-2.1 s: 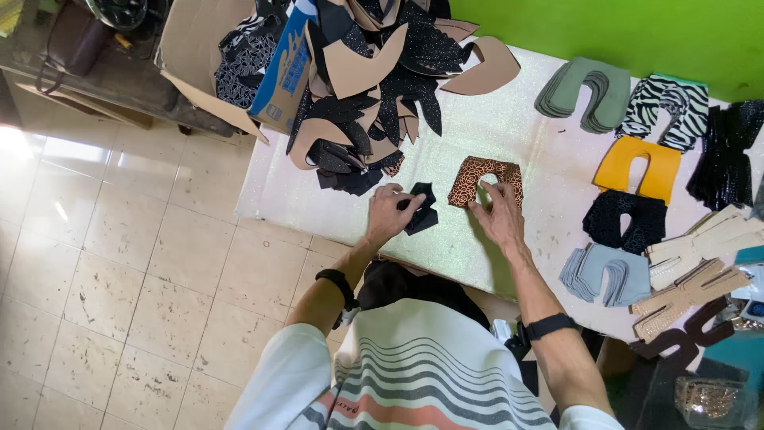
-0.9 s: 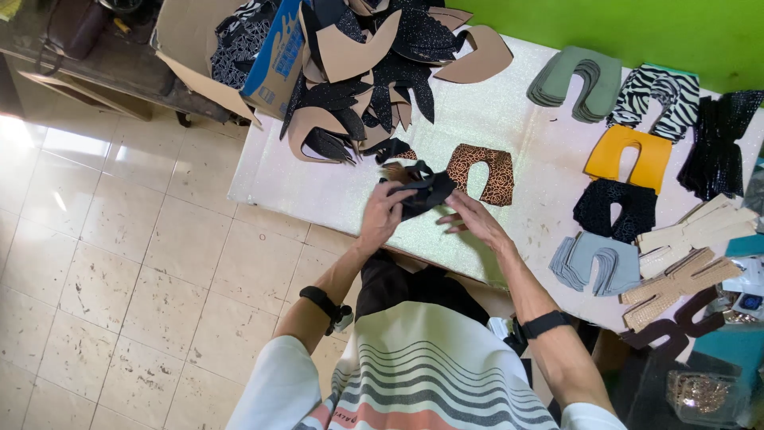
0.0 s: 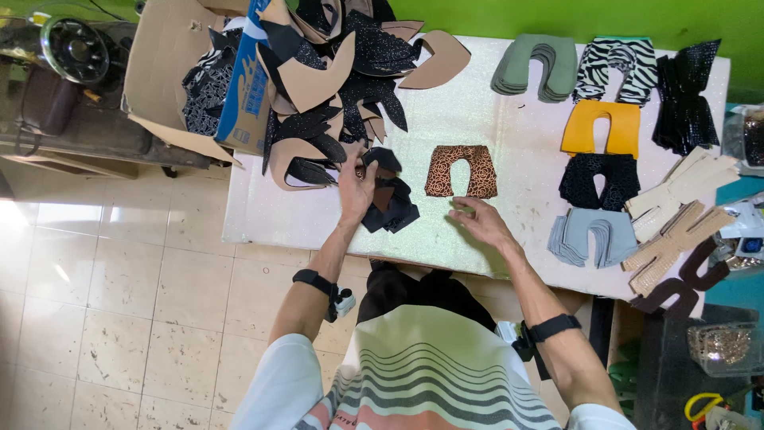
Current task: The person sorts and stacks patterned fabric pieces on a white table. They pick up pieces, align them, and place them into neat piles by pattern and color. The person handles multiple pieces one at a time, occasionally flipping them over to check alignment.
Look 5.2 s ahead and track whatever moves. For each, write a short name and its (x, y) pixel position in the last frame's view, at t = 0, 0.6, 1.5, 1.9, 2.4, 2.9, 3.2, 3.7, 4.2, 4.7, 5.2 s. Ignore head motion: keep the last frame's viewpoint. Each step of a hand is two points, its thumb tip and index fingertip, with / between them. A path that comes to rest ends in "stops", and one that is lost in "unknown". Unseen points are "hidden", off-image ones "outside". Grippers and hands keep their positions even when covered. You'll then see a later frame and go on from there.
leopard-print U-shaped fabric piece: (380, 159) (356, 160) (418, 167) (446, 139) (464, 141) (473, 143) (474, 142) (474, 140) (481, 141) (477, 141) (472, 140)
left hand: (376, 161)/(367, 146) (358, 165)/(354, 161) (389, 172)/(397, 171) (440, 157)/(431, 131) (428, 160)/(444, 142) (450, 141)/(456, 130) (440, 146)/(455, 134) (459, 159)/(454, 150) (452, 151)/(449, 143) (440, 164)/(445, 158) (441, 174)/(440, 155)
right hand: (450, 214)/(453, 201) (393, 179)/(396, 161) (428, 172)/(427, 164) (443, 143)/(447, 138) (467, 143)/(467, 137) (451, 173)/(463, 135) (461, 170)/(469, 136) (478, 150)/(476, 144) (495, 147)/(485, 138) (481, 164)/(482, 152) (477, 170)/(481, 152)

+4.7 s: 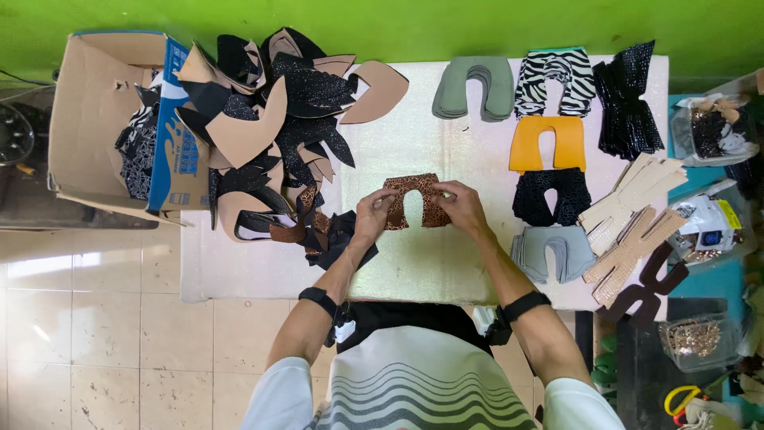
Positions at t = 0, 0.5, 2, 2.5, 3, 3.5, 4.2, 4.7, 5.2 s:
leopard-print U-shaped fabric piece: hidden (306, 221) (318, 203) (391, 201) (393, 222) (395, 214) (414, 194) stops
left hand: (393, 200)/(397, 194) (396, 209)/(393, 190) (343, 204)/(326, 189) (370, 209)/(378, 191) (379, 215)/(383, 206) (390, 219)/(394, 194) (395, 221)/(395, 196) (393, 214)/(392, 191) (356, 212)/(353, 201)
right hand: (432, 198)/(432, 185) (430, 202)/(433, 183) (395, 211)/(398, 191) (382, 221)/(384, 186) (391, 227)/(395, 214) (408, 220)/(413, 219) (428, 211)/(428, 193) (426, 212)/(430, 190) (425, 204)/(436, 182)

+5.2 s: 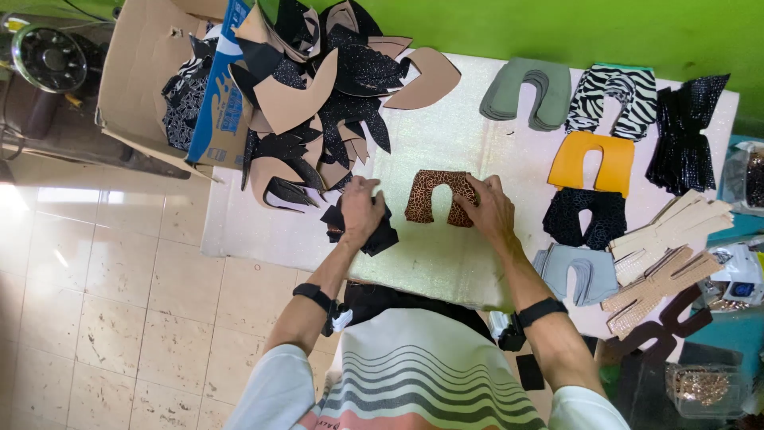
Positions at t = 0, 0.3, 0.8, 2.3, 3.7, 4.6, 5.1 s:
leopard-print U-shaped fabric piece: hidden (342, 201) (379, 195) (439, 182) (438, 185) (438, 185) hidden
leopard-print U-shaped fabric piece: hidden hidden hidden hidden (369, 209) (435, 203) (437, 187)
left hand: (383, 195)/(381, 183) (348, 206)/(333, 190) (374, 198)/(379, 176) (417, 201)/(418, 178) (370, 214)/(378, 200) (413, 217)/(420, 200) (415, 205)/(415, 185)
right hand: (454, 199)/(469, 178) (445, 195)/(454, 177) (384, 234)/(388, 190) (454, 203)/(459, 181) (391, 220)/(397, 186) (453, 217)/(453, 198) (449, 205)/(457, 188)

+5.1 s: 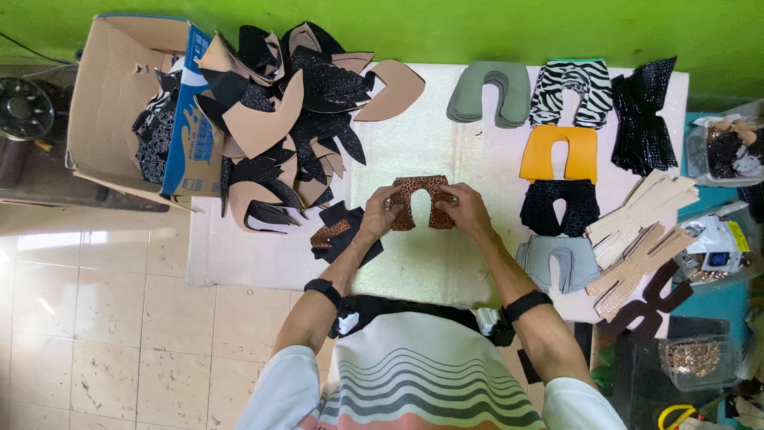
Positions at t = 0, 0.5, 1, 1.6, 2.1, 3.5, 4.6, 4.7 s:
leopard-print U-shaped fabric piece: (334, 229) (334, 229) (334, 229) (334, 217) (398, 207) (423, 188) (420, 199) (420, 199)
left hand: (402, 209)/(400, 188) (407, 202)/(403, 175) (414, 215)/(409, 187) (348, 212)/(343, 201) (391, 200)/(396, 189) (400, 212)/(405, 181) (353, 222)/(354, 215) (353, 214)/(352, 208)
right hand: (435, 205)/(441, 188) (424, 199)/(431, 173) (416, 217)/(422, 185) (400, 210)/(404, 183) (409, 193)/(406, 188) (443, 210)/(440, 183) (428, 209)/(425, 186) (422, 211)/(419, 189)

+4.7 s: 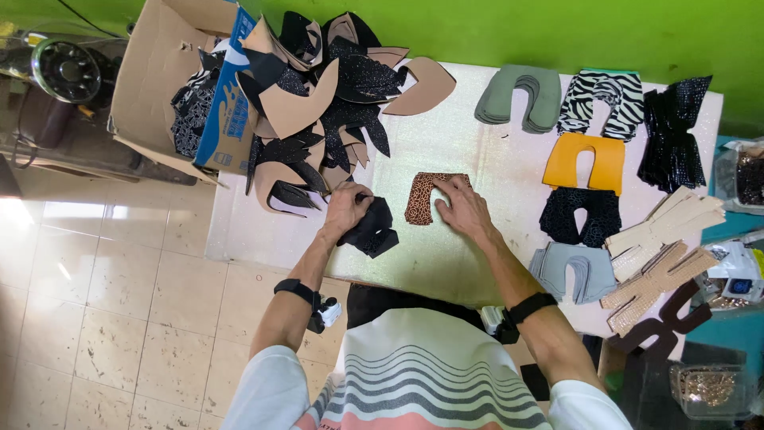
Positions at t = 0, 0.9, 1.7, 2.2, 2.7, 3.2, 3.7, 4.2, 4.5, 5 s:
leopard-print U-shaped fabric piece: (365, 209) (397, 195) (386, 214) (436, 199) (442, 187) (443, 186) (436, 187) stops
leopard-print U-shaped fabric piece: hidden hidden (361, 218) (361, 218) (361, 218) (361, 218) (361, 218) (367, 226) (369, 225) (373, 230)
left hand: (370, 200)/(370, 195) (387, 192)/(374, 160) (371, 210)/(369, 205) (409, 211)/(414, 195) (416, 214)/(427, 184) (425, 224)/(433, 185) (406, 208)/(402, 178) (366, 239)/(350, 233) (365, 233)/(359, 206) (362, 223)/(364, 217)
right hand: (439, 203)/(438, 181) (401, 197)/(397, 194) (402, 215)/(401, 211) (452, 211)/(449, 195) (460, 205)/(460, 182) (452, 212)/(450, 183) (449, 209)/(456, 182) (437, 201)/(443, 178) (412, 212)/(415, 189) (395, 236)/(393, 207)

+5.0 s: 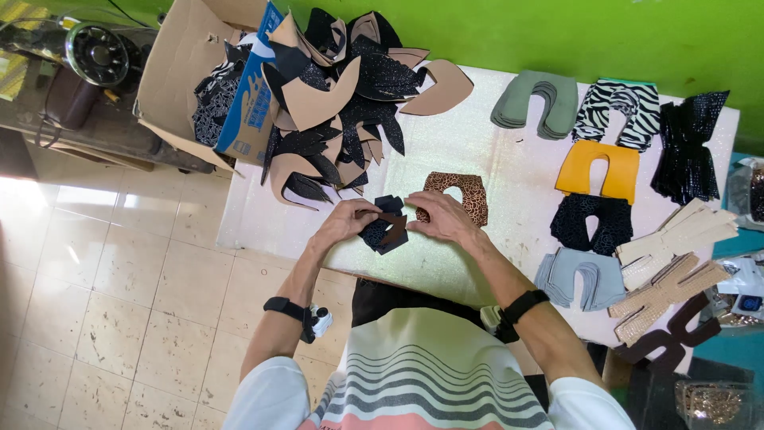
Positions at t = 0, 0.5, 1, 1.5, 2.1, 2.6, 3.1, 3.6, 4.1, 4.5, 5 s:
leopard-print U-shaped fabric piece: (389, 220) (429, 200) (459, 187) stops
leopard-print U-shaped fabric piece: hidden (387, 220) (387, 220) (387, 220) (381, 230) (375, 236) (399, 204) (419, 204) (413, 200) (423, 198) (452, 203)
left hand: (376, 216)/(377, 211) (411, 197)/(410, 193) (428, 202)/(437, 187) (433, 206)/(428, 185) (360, 233)/(369, 215) (359, 235)/(361, 224) (402, 207)/(399, 190) (405, 213)/(399, 205) (408, 205)/(408, 197) (407, 212)/(395, 217) (423, 209)/(424, 205)
right hand: (408, 231)/(407, 203) (449, 209)/(452, 196) (470, 203)/(474, 190) (463, 211)/(476, 195) (455, 202)/(466, 188) (435, 206)/(438, 196) (405, 210)/(407, 203) (426, 203)/(426, 197) (420, 201)/(418, 196) (428, 199)/(428, 192) (464, 210)/(463, 207)

